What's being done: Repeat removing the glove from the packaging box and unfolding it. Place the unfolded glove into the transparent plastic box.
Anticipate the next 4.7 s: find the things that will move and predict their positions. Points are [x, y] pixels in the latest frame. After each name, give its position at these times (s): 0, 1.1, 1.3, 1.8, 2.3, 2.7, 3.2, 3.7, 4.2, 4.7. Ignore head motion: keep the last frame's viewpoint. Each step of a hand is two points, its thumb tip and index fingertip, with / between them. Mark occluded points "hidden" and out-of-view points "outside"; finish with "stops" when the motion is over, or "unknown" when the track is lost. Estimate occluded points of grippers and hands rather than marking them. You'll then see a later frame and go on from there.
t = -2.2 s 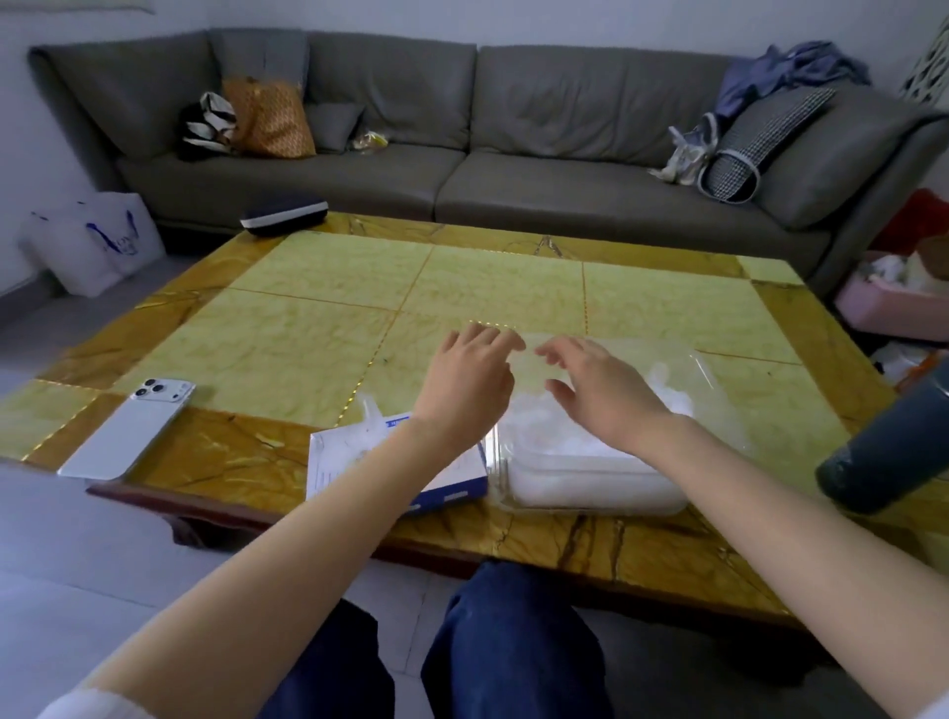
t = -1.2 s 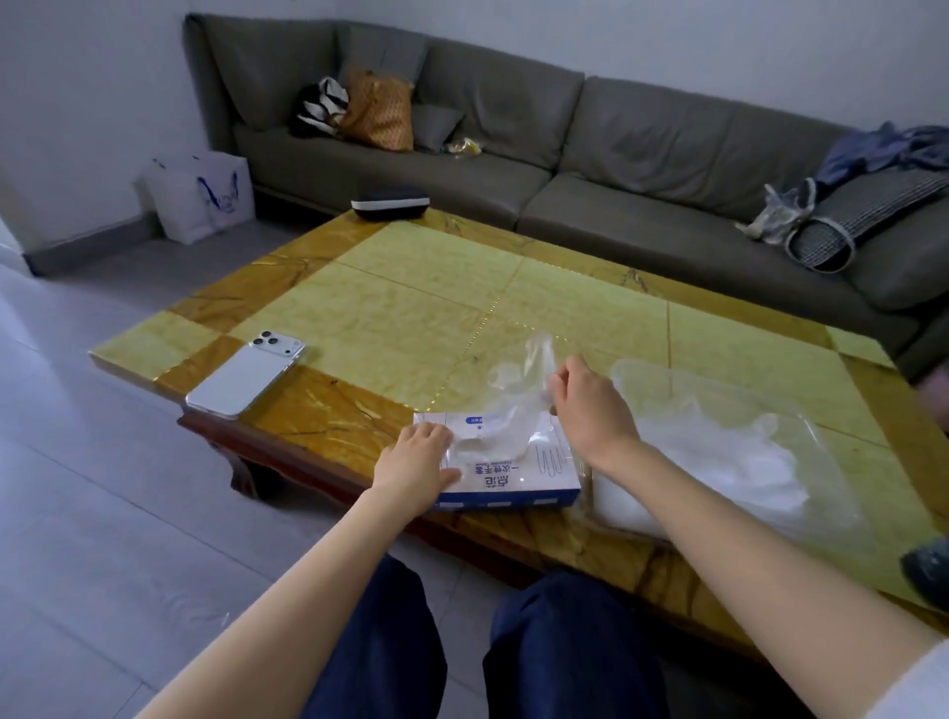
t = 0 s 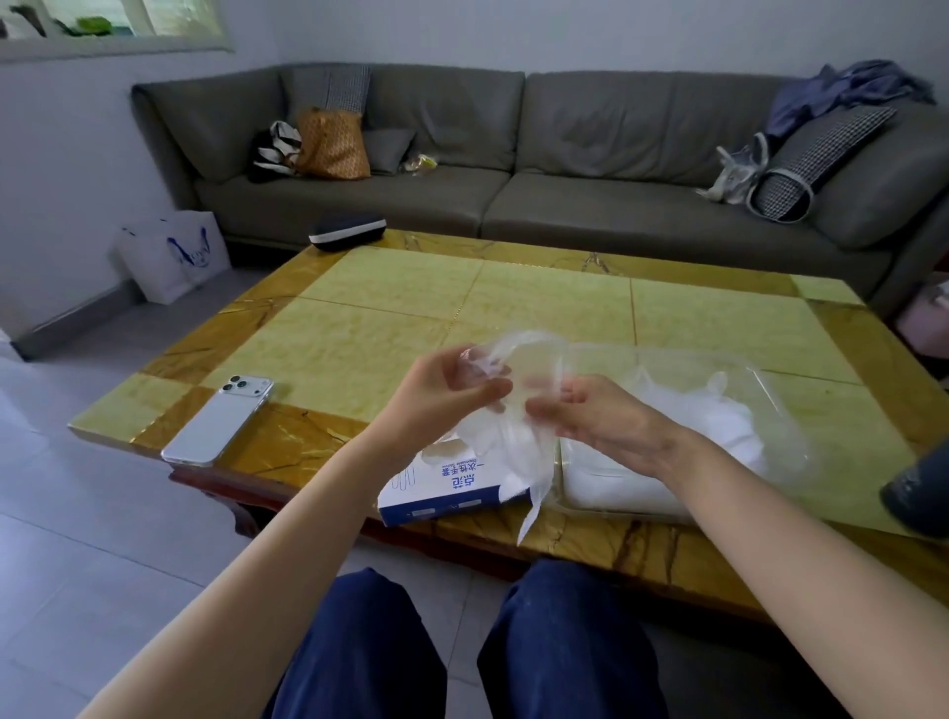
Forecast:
clear plastic glove: [515, 422] [646, 396] [702, 327] [652, 383] [662, 406] [654, 434] [659, 433] hidden hidden hidden
left hand: [511, 386]/[508, 369] [628, 322]/[626, 320] [665, 268]/[666, 265] [592, 369]/[607, 382] [635, 385]/[643, 392] [613, 459]/[616, 427] [600, 444]/[610, 406] [478, 412]/[476, 392] [430, 457]/[429, 432] [433, 455]/[429, 428]
right hand: [521, 404]/[506, 390] [686, 372]/[682, 350] [748, 315]/[741, 295] [683, 428]/[653, 420] [635, 413]/[633, 425] [687, 455]/[645, 425] [695, 456]/[662, 422] [531, 404]/[508, 378] [466, 450]/[466, 456] [465, 426]/[470, 435]

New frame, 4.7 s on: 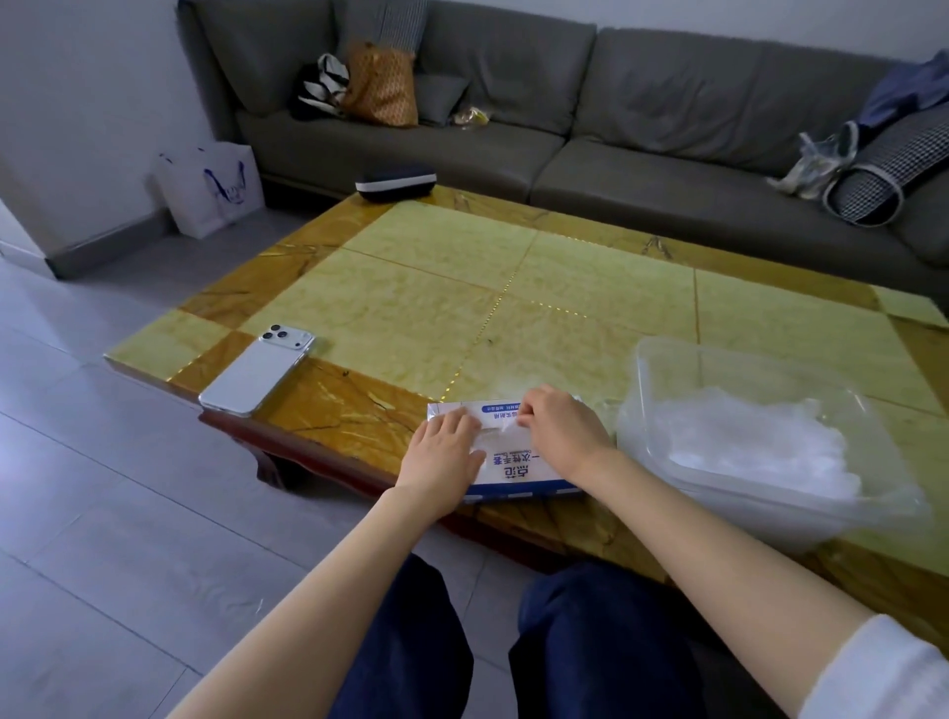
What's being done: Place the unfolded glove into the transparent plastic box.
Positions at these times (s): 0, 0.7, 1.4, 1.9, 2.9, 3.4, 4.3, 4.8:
clear plastic glove: [512, 427] [545, 369] [590, 410] [629, 380] [852, 327] [757, 367] [715, 444] [721, 442]
left hand: [484, 438]/[480, 408] [484, 442]/[479, 411] [601, 373]/[602, 375] [560, 376]/[548, 382] [832, 293]/[823, 286] [671, 369]/[690, 379] [680, 469]/[689, 413] [663, 458]/[690, 410]
right hand: [522, 411]/[525, 421] [570, 301]/[577, 320] [612, 332]/[634, 312] [678, 336]/[675, 330] [918, 307]/[916, 298] [792, 426]/[750, 420] [724, 459]/[724, 420] [753, 473]/[742, 436]

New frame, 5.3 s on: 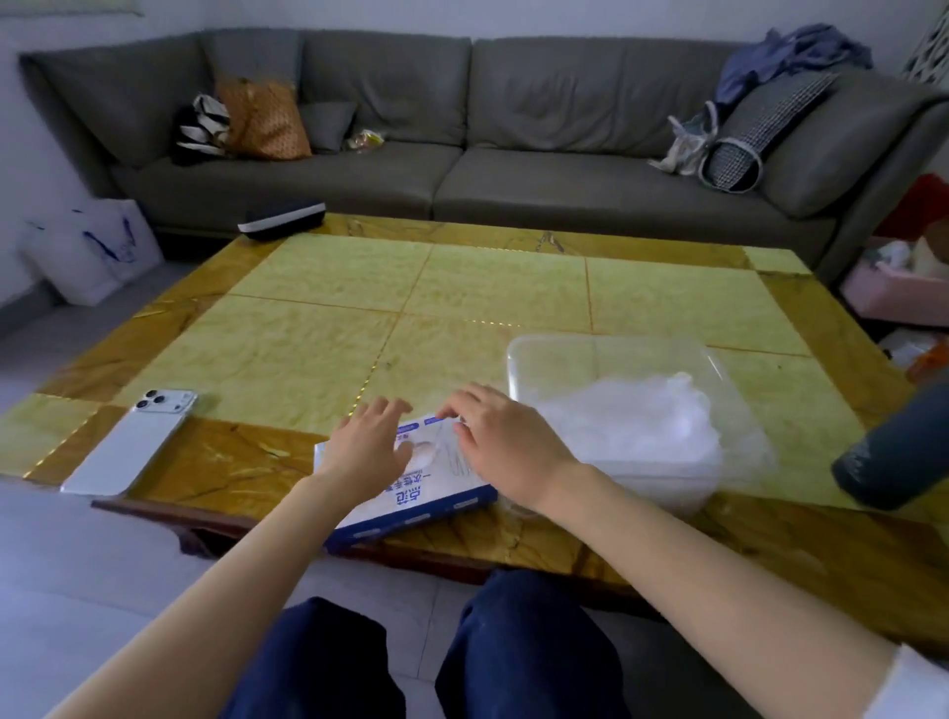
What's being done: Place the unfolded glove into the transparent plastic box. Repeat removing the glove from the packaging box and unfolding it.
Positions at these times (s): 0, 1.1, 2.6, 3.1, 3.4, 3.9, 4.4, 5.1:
clear plastic glove: hidden [425, 342] [543, 444] [677, 278] [641, 339] [610, 381] [605, 424] hidden
left hand: [415, 432]/[413, 400] [399, 501]/[379, 434] [552, 384]/[558, 350] [651, 232]/[644, 228] [588, 359]/[583, 352] [546, 376]/[575, 390] [557, 440]/[563, 414] [573, 377]/[575, 359]
right hand: [457, 416]/[437, 402] [494, 293]/[497, 305] [551, 378]/[550, 372] [731, 256]/[734, 250] [692, 376]/[670, 366] [599, 423]/[601, 443] [629, 450]/[608, 413] [603, 385]/[588, 379]

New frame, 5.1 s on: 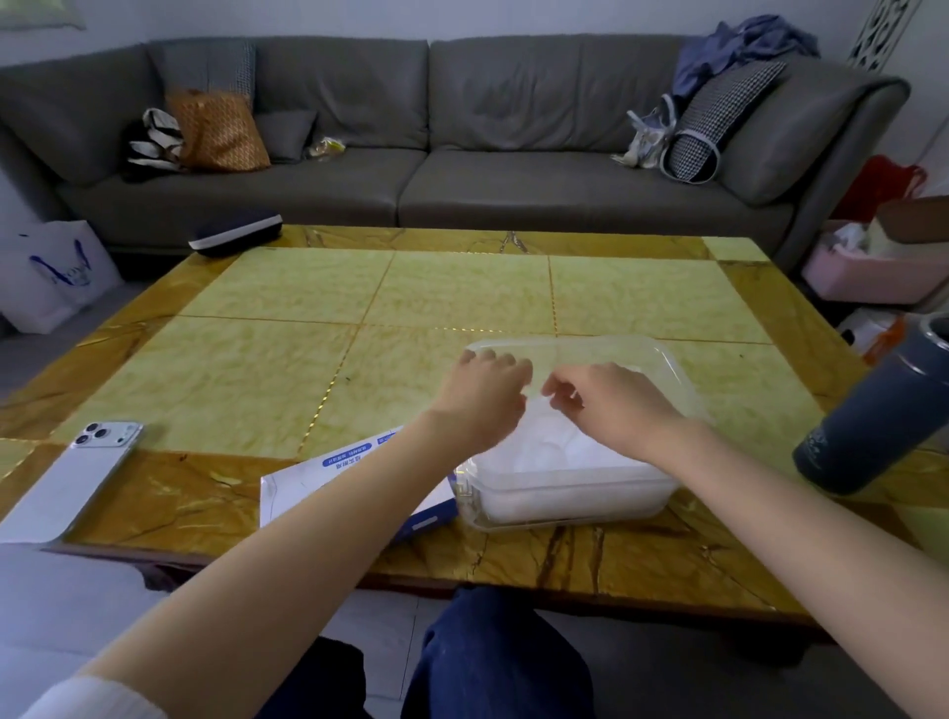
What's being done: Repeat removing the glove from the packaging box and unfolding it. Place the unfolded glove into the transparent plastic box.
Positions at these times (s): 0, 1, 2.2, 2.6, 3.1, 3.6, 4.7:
white and blue glove box: [348, 483] [347, 501] [367, 499] stops
clear plastic glove: hidden [339, 498] [388, 416] [371, 383] [413, 387] [415, 384] [465, 412]
clear plastic glove: hidden hidden hidden hidden [286, 408] [261, 487] [262, 482]
left hand: [525, 383]/[528, 365] [328, 518]/[316, 474] [391, 407]/[370, 390] [380, 374]/[369, 373] [317, 400]/[305, 394] [396, 544]/[385, 455] [432, 362]/[443, 364]
right hand: [555, 390]/[542, 384] [337, 491]/[355, 503] [386, 364]/[402, 365] [393, 368]/[433, 365] [455, 354]/[448, 363] [464, 355]/[463, 355] [458, 418]/[453, 410]

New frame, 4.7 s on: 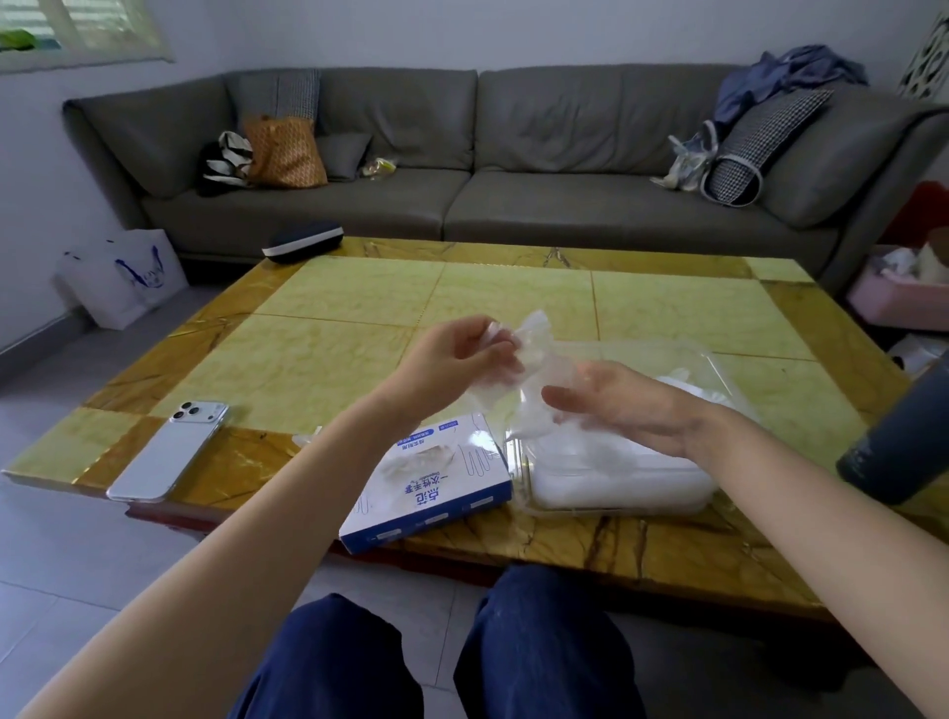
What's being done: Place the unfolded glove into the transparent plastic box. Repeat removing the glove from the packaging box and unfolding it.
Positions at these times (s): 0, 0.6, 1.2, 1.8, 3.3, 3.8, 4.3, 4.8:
clear plastic glove: [537, 393] [575, 384] [665, 294] [611, 399] hidden hidden hidden hidden
clear plastic glove: [334, 442] [334, 442] [334, 442] [334, 442] [334, 442] [397, 426] [400, 404] [476, 410]
left hand: [510, 348]/[518, 352] [532, 312]/[507, 299] [601, 296]/[606, 295] [557, 388]/[576, 400] [435, 452]/[416, 411] [398, 419]/[395, 417] [391, 374]/[389, 403] [481, 376]/[480, 383]
right hand: [536, 394]/[522, 393] [610, 346]/[608, 337] [736, 299]/[710, 291] [618, 398]/[613, 401] [448, 434]/[431, 400] [422, 465]/[429, 429] [470, 371]/[475, 388] [507, 356]/[503, 357]

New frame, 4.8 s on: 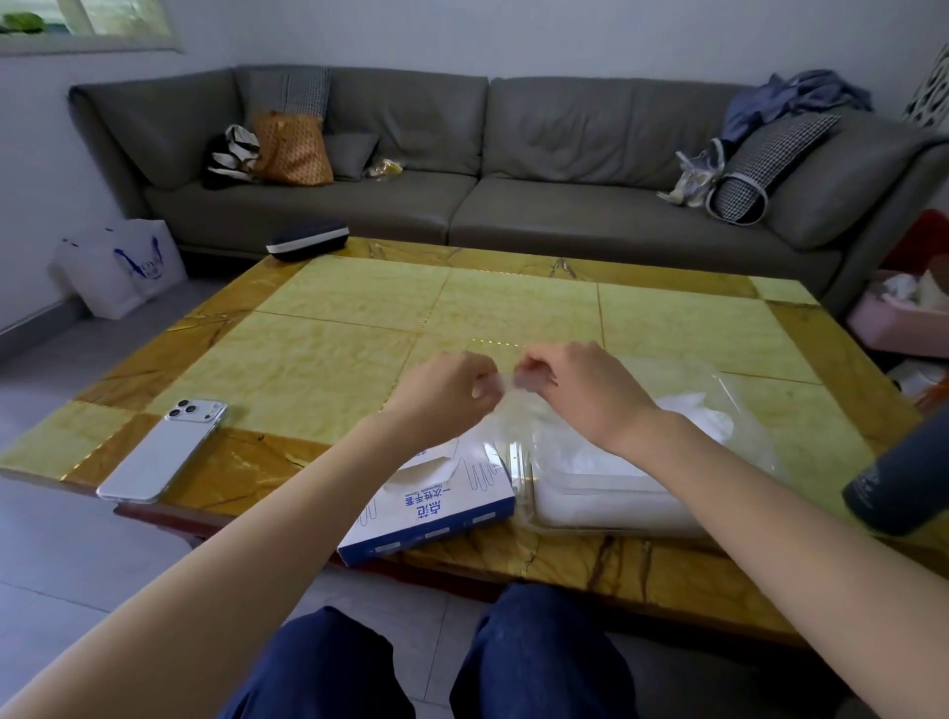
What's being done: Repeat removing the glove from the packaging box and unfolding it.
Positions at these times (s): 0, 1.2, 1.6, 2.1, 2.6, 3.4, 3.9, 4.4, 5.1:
clear plastic glove: [497, 430] [570, 438] [577, 459] [656, 328] [621, 416] [611, 455] hidden hidden hidden
left hand: [493, 389]/[491, 396] [544, 364]/[525, 307] [590, 361]/[587, 366] [607, 297]/[614, 294] [554, 433]/[576, 452] [569, 465]/[583, 441] [519, 390]/[526, 364] [427, 506]/[410, 450] [422, 509]/[404, 447]
right hand: [520, 370]/[516, 371] [607, 341]/[594, 362] [593, 423]/[608, 360] [720, 294]/[712, 292] [640, 467]/[631, 451] [652, 469]/[622, 438] [549, 404]/[534, 397] [428, 475]/[419, 470] [435, 429]/[437, 441]

